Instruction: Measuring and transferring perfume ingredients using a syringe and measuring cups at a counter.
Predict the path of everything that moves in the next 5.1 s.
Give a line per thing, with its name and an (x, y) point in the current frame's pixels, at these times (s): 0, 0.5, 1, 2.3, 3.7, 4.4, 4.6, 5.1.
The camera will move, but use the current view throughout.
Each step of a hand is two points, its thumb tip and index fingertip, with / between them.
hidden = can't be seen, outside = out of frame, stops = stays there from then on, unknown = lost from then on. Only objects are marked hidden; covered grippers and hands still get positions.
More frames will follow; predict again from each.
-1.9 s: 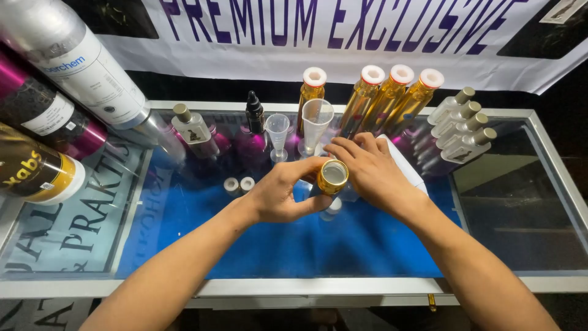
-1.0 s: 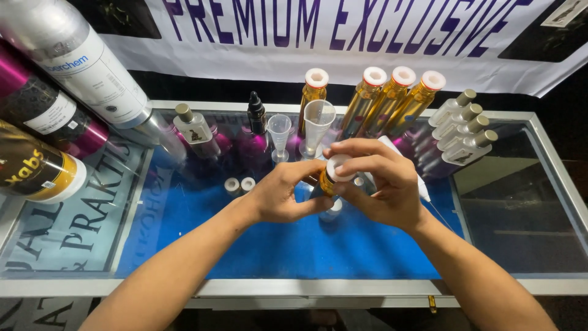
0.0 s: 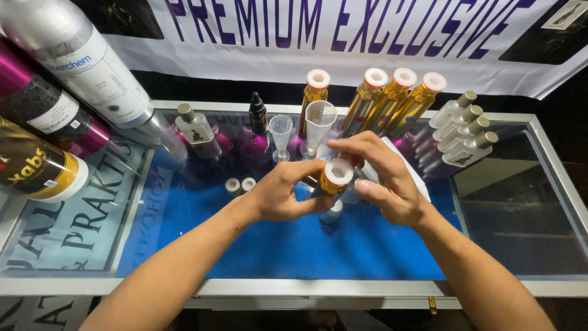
gold bottle: (330, 185) (330, 186) (331, 186) (331, 186) (345, 131) (343, 125) (342, 118) (338, 106)
white cap with red rim: (338, 171) (339, 173) (341, 172) (340, 173) (363, 107) (356, 97) (353, 90) (347, 78)
left hand: (339, 202)/(345, 176) (339, 201)/(342, 176) (339, 203)/(344, 176) (339, 204)/(343, 180) (304, 186)/(289, 197) (281, 173)/(260, 179) (281, 166)/(258, 162) (290, 161)/(273, 150)
right hand: (357, 185)/(333, 144) (352, 184)/(327, 153) (355, 175)/(327, 152) (338, 189)/(326, 157) (338, 141)/(364, 110) (337, 156)/(341, 153) (335, 156)/(334, 144) (331, 154)/(331, 135)

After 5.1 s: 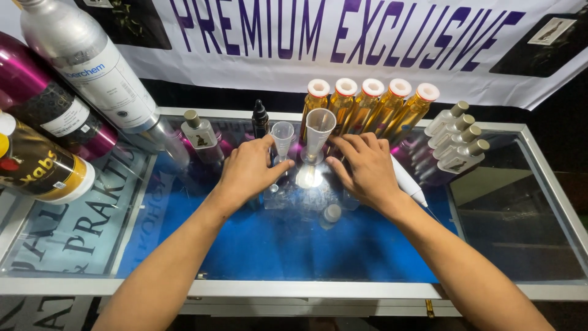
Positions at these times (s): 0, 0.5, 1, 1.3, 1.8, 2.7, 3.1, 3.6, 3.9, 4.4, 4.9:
small clear measuring cup: (282, 143) (297, 144) (306, 151) (301, 146) (304, 146) (300, 148) (296, 157) (296, 132) (301, 131) stops
large clear measuring cup: (317, 134) (317, 134) (331, 154) (331, 155) (332, 152) (334, 154) (333, 154) (331, 154) (327, 160) stops
left hand: (291, 166)/(275, 156) (312, 160)/(307, 153) (315, 174)/(313, 163) (310, 168)/(307, 137) (310, 168)/(308, 128) (307, 171)/(299, 139) (301, 178)/(298, 146) (299, 144)/(291, 124) (297, 142)/(296, 122) stops
right hand: (330, 159)/(330, 141) (322, 172)/(335, 164) (320, 173)/(324, 149) (320, 172)/(325, 146) (321, 170)/(329, 134) (322, 171)/(329, 137) (321, 172)/(326, 138) (320, 174)/(324, 143) (313, 178)/(319, 146) stops

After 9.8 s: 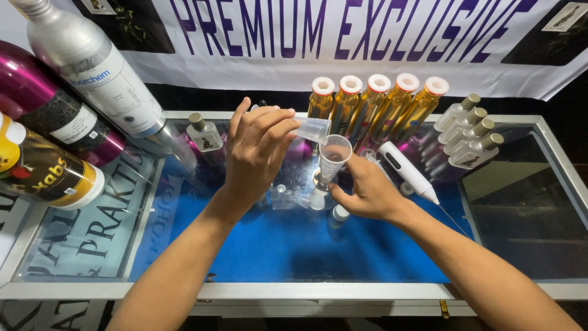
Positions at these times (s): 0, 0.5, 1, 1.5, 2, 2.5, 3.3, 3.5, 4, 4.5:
small clear measuring cup: (309, 129) (309, 128) (308, 129) (310, 129) (312, 131) (314, 132) (291, 140) (292, 141) (290, 139) (293, 129)
large clear measuring cup: (333, 160) (333, 160) (332, 160) (333, 160) (332, 160) (333, 160) (330, 161) (330, 161) (328, 162) (345, 153)
left hand: (295, 132)/(298, 121) (295, 131)/(298, 122) (296, 131)/(299, 121) (296, 132)/(301, 122) (296, 133)/(304, 125) (296, 133)/(305, 126) (299, 150)/(288, 124) (299, 153)/(288, 128) (295, 154)/(285, 144) (286, 154)/(273, 159)
right hand: (326, 186)/(321, 150) (331, 189)/(321, 151) (330, 190)/(322, 151) (329, 189)/(320, 150) (330, 189)/(321, 151) (329, 188)/(321, 152) (356, 164)/(339, 140) (353, 160)/(338, 144) (320, 177)/(320, 145) (341, 171)/(342, 144)

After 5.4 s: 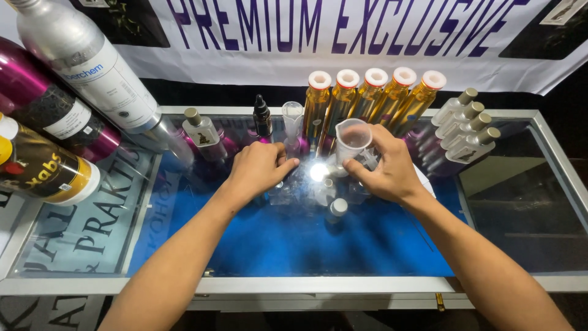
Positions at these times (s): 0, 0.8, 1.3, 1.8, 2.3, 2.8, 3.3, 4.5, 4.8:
gold bottle: (364, 103) (364, 103) (364, 103) (364, 103) (364, 103) (364, 103) (365, 121) (334, 182) (334, 181)
white cap with red rim: (376, 77) (376, 77) (376, 77) (376, 77) (376, 77) (376, 77) (380, 104) (342, 159) (343, 161)
large clear measuring cup: (350, 146) (346, 147) (336, 150) (310, 142) (295, 138) (290, 133) (282, 127) stops
left hand: (295, 162)/(281, 169) (296, 162)/(281, 168) (326, 188)/(317, 167) (313, 166)/(294, 161) (302, 167)/(283, 163) (297, 157)/(279, 156) (290, 154)/(274, 157) (335, 206)/(334, 186) (336, 205)/(342, 180)
right hand: (344, 160)/(343, 131) (344, 164)/(341, 137) (329, 166)/(328, 135) (334, 156)/(335, 143) (353, 154)/(348, 141) (365, 120)/(389, 81) (361, 121)/(384, 106) (328, 177)/(331, 154) (331, 178)/(333, 144)

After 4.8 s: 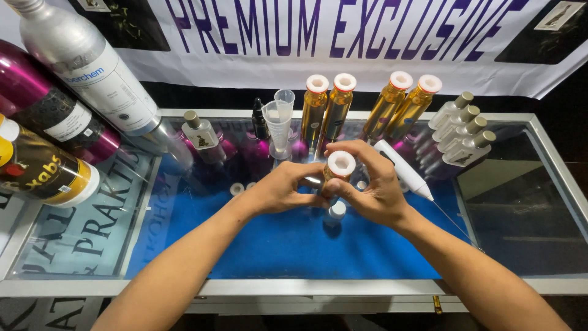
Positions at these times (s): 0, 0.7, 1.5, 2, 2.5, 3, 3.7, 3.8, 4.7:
white cap with red rim: (341, 164) (343, 164) (345, 164) (344, 164) (344, 161) (348, 141) hidden hidden hidden
left hand: (334, 207)/(340, 183) (327, 205)/(336, 185) (329, 206)/(336, 186) (329, 206)/(338, 185) (330, 207)/(338, 187) stops
right hand: (329, 181)/(331, 147) (344, 170)/(327, 148) (354, 176)/(340, 127) (358, 170)/(336, 147) (349, 175)/(338, 145) (340, 153)/(344, 126) (342, 178)/(338, 144) (345, 173)/(342, 137) (362, 154)/(368, 151)

